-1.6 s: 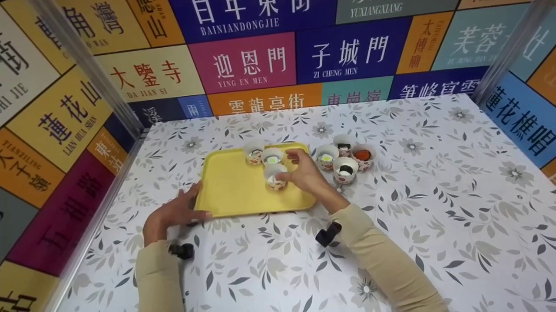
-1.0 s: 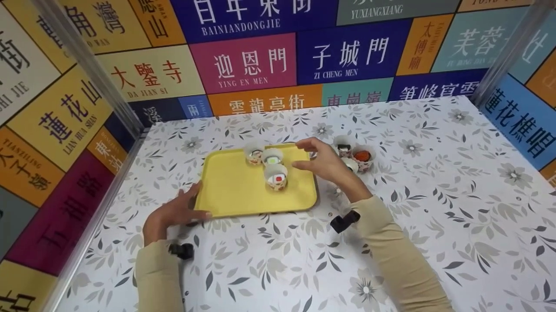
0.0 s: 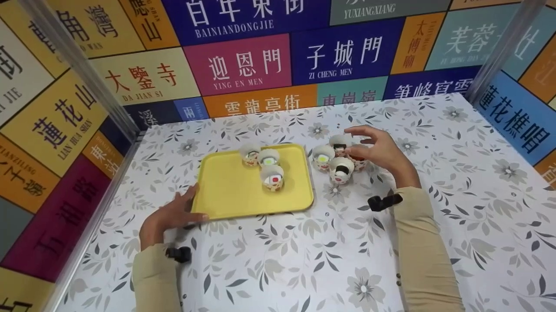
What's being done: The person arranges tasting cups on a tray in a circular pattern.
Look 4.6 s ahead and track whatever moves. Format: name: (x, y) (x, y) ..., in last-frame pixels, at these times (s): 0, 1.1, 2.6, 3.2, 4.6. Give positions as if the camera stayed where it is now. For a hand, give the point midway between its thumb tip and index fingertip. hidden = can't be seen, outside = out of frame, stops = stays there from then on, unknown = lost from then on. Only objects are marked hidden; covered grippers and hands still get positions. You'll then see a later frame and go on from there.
paper cup with orange roe sushi: (359, 157) (362, 155) (362, 151) (356, 141) (308, 158)
right hand: (351, 136) (363, 142) (363, 142) (357, 133) (310, 153)

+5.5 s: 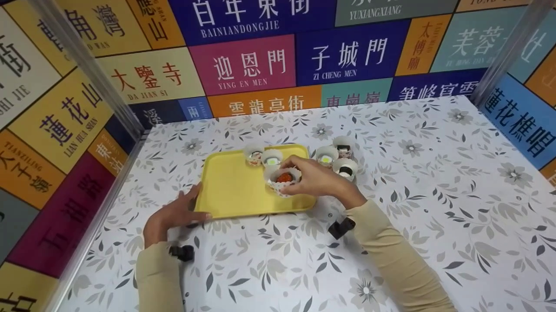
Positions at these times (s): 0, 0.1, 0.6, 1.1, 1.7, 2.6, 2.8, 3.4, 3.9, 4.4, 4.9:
paper cup with orange roe sushi: (284, 181) (282, 183) (270, 186) (257, 189) stops
right hand: (287, 177) (285, 179) (273, 183) (261, 187) (258, 191) (262, 188) (262, 188) (262, 189) (263, 191) (265, 189) (281, 176)

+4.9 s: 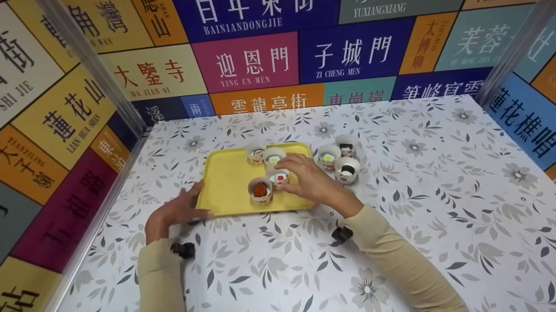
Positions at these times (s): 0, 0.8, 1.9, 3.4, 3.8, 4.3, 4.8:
right hand: (283, 175) (331, 152) (350, 158) (349, 164) (349, 163) (346, 165) (339, 163)

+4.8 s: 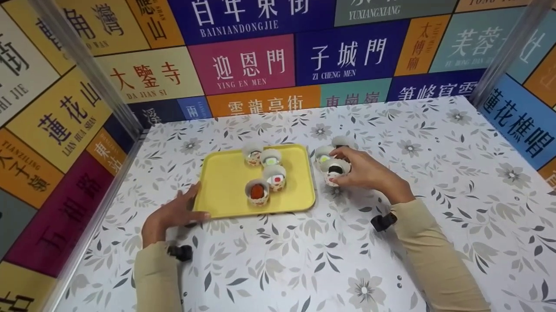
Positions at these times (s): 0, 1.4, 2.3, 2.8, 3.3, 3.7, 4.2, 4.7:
paper cup with seaweed-banded white sushi: (336, 172) (291, 177) (250, 178) (240, 177) (231, 178) (234, 185) (236, 191) (238, 193)
right hand: (336, 164) (290, 172) (249, 174) (239, 172) (233, 173) (235, 179) (237, 186) (241, 185)

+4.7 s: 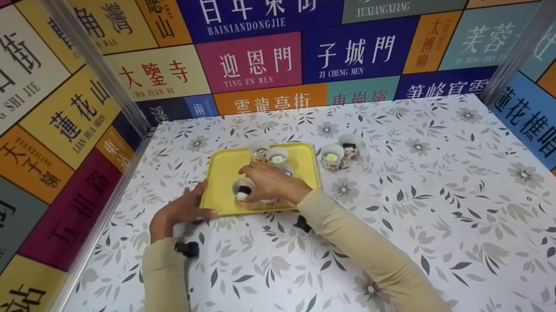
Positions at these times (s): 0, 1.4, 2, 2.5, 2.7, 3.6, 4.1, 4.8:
right hand: (247, 183) (303, 155) (326, 141) (340, 130) (348, 128) (353, 136) stops

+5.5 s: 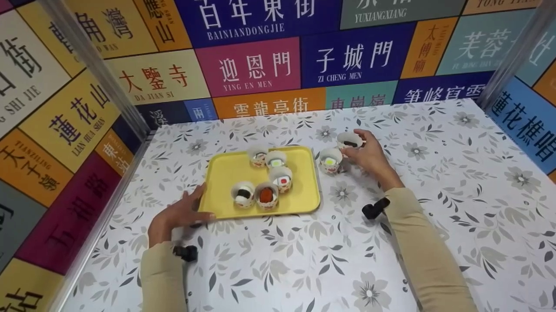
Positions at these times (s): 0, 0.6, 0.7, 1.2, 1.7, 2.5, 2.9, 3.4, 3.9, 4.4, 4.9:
paper cup with dark-topped sushi: (350, 144) (348, 139) (346, 138) (333, 140) (314, 149) (273, 157) (255, 165) (241, 165) (235, 171) (235, 174) (234, 178)
right hand: (354, 134) (351, 130) (349, 129) (335, 132) (316, 141) (273, 150) (257, 159) (245, 161) (239, 165) stops

